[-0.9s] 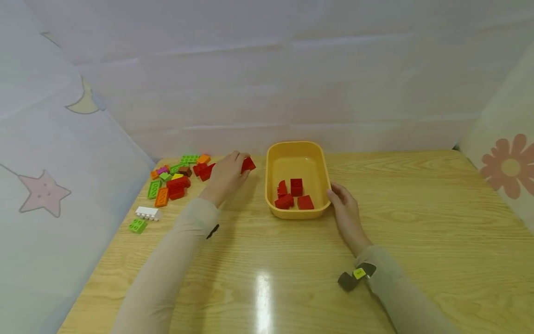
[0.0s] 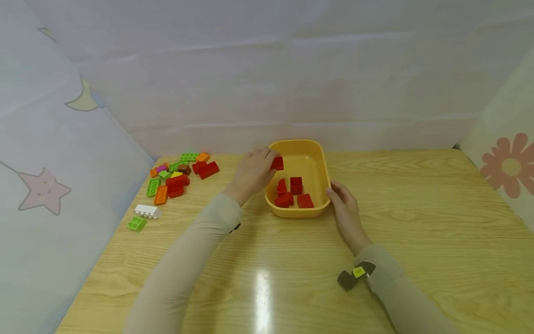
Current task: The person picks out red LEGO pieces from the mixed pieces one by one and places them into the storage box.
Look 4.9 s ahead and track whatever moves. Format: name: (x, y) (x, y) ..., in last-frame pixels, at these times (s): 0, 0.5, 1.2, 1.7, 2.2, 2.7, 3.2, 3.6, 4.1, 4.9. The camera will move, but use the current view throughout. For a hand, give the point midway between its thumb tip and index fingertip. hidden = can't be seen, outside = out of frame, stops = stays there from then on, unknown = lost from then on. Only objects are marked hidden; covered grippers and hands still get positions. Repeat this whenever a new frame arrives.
left hand: (283, 164) (287, 168) (288, 169) (280, 167) (254, 168) (222, 177) (191, 180) (183, 186) stops

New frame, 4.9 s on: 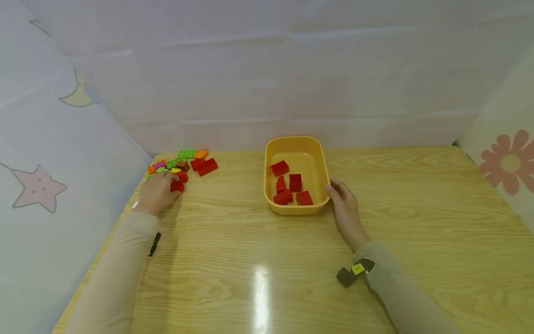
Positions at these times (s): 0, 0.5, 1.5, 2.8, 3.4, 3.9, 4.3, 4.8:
red LEGO brick: (177, 186) (181, 182) (226, 171) (301, 178) (312, 183) (317, 188) (312, 189) (312, 189)
left hand: (182, 187) (188, 182) (235, 172) (307, 176) (318, 179) (322, 180) (316, 179) (292, 164)

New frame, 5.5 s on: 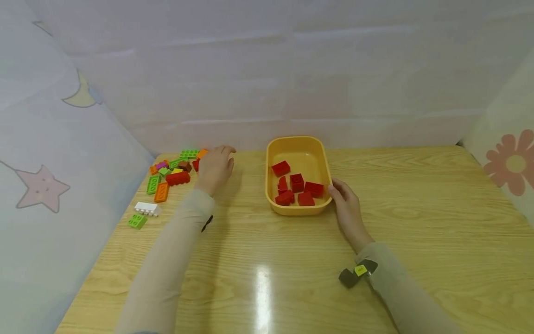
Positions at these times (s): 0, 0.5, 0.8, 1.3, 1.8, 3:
long red LEGO brick: (210, 166) (210, 166) (210, 166) (213, 166) (217, 169) (228, 156)
left hand: (239, 155) (220, 159) (214, 164) (215, 168) (218, 170) (229, 159)

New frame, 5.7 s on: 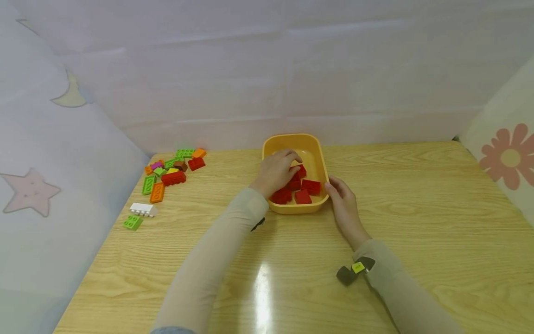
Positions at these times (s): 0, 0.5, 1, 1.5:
left hand: (306, 166) (300, 163) (279, 166) (249, 167)

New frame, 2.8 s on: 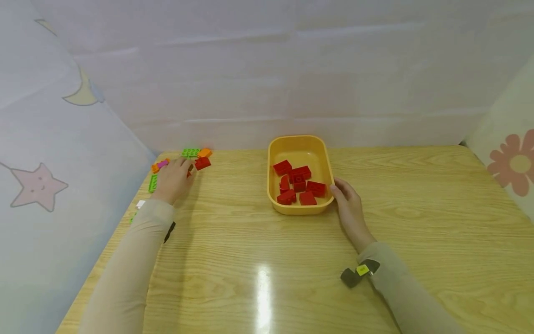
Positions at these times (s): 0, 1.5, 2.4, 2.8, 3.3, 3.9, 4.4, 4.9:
long red LEGO brick: hidden (185, 179) (209, 164) (226, 158) (258, 151) (289, 155) (300, 159) (301, 161)

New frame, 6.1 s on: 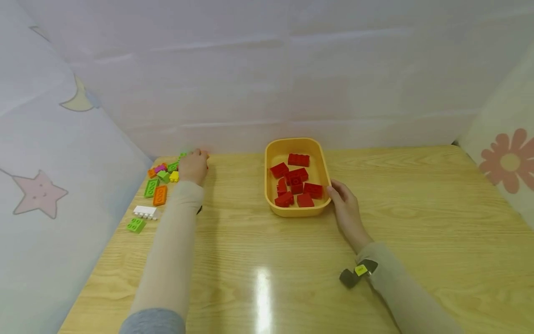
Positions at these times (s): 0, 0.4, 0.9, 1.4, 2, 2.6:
red LEGO brick: hidden (203, 166) (204, 168) (210, 166) (235, 157) (264, 147)

